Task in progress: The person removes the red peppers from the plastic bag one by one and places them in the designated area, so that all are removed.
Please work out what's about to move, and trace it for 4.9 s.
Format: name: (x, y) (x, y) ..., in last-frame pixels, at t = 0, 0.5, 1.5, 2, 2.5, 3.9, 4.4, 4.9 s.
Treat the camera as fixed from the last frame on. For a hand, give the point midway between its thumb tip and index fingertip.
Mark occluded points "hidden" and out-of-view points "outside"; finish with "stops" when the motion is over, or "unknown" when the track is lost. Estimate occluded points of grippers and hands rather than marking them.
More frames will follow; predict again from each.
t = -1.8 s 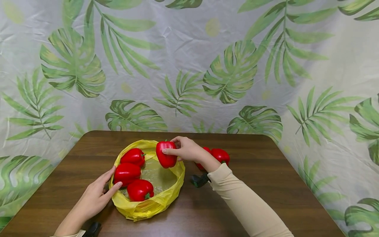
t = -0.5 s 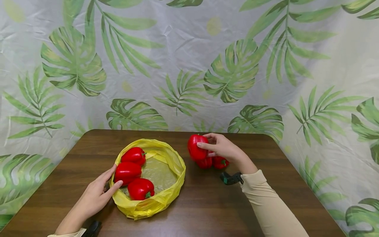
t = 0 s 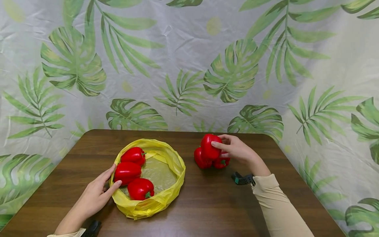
red bell pepper: (211, 147) (222, 148) (235, 150) (239, 151) (240, 154) (237, 158) stops
right hand: (216, 141) (227, 142) (240, 145) (244, 146) (245, 150) (242, 152) stops

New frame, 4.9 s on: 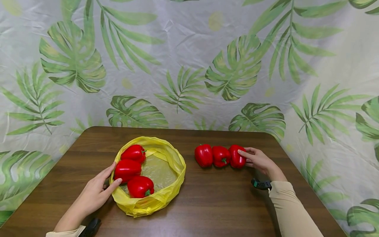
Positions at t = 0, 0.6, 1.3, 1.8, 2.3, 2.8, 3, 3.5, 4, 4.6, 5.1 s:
right hand: (242, 150) (243, 150) (237, 138) (217, 134) (190, 139) (168, 147) (159, 154) (144, 169) (139, 178) (137, 184) (140, 182)

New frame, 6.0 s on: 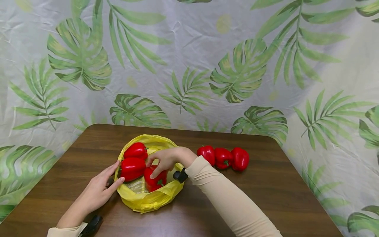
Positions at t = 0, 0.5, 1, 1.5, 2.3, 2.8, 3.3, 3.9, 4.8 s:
red bell pepper: (155, 178) (157, 176) (157, 176) (157, 176) (157, 178) (157, 179) (157, 179) (155, 178) (160, 165)
right hand: (152, 172) (156, 167) (159, 164) (159, 167) (156, 170) (152, 174) (152, 175) (153, 172) (160, 158)

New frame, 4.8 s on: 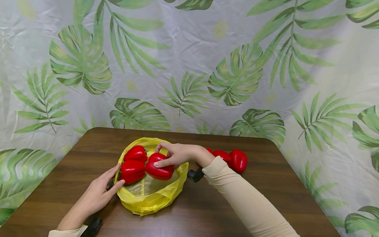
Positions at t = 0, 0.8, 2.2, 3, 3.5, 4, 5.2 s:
red bell pepper: (160, 167) (178, 161) (209, 172) (211, 180) (211, 182) stops
right hand: (160, 160) (179, 154) (212, 164) (215, 173) (216, 176) stops

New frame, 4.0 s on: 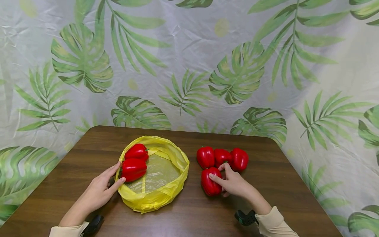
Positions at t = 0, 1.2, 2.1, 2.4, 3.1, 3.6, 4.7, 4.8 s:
right hand: (216, 174) (214, 174) (217, 162) (209, 152) (179, 147) (162, 149) (137, 161) (137, 162)

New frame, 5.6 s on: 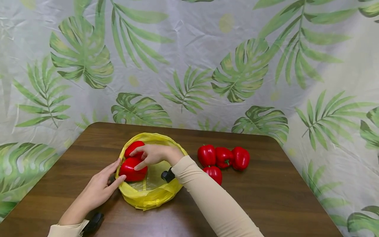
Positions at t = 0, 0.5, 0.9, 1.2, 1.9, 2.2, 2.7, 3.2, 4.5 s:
red bell pepper: (134, 169) (134, 170) (135, 170) (138, 171) (139, 171) (140, 171) (143, 168) (147, 162) (172, 157)
right hand: (137, 162) (135, 164) (137, 165) (140, 165) (141, 165) (142, 165) (146, 161) (150, 155) (177, 151)

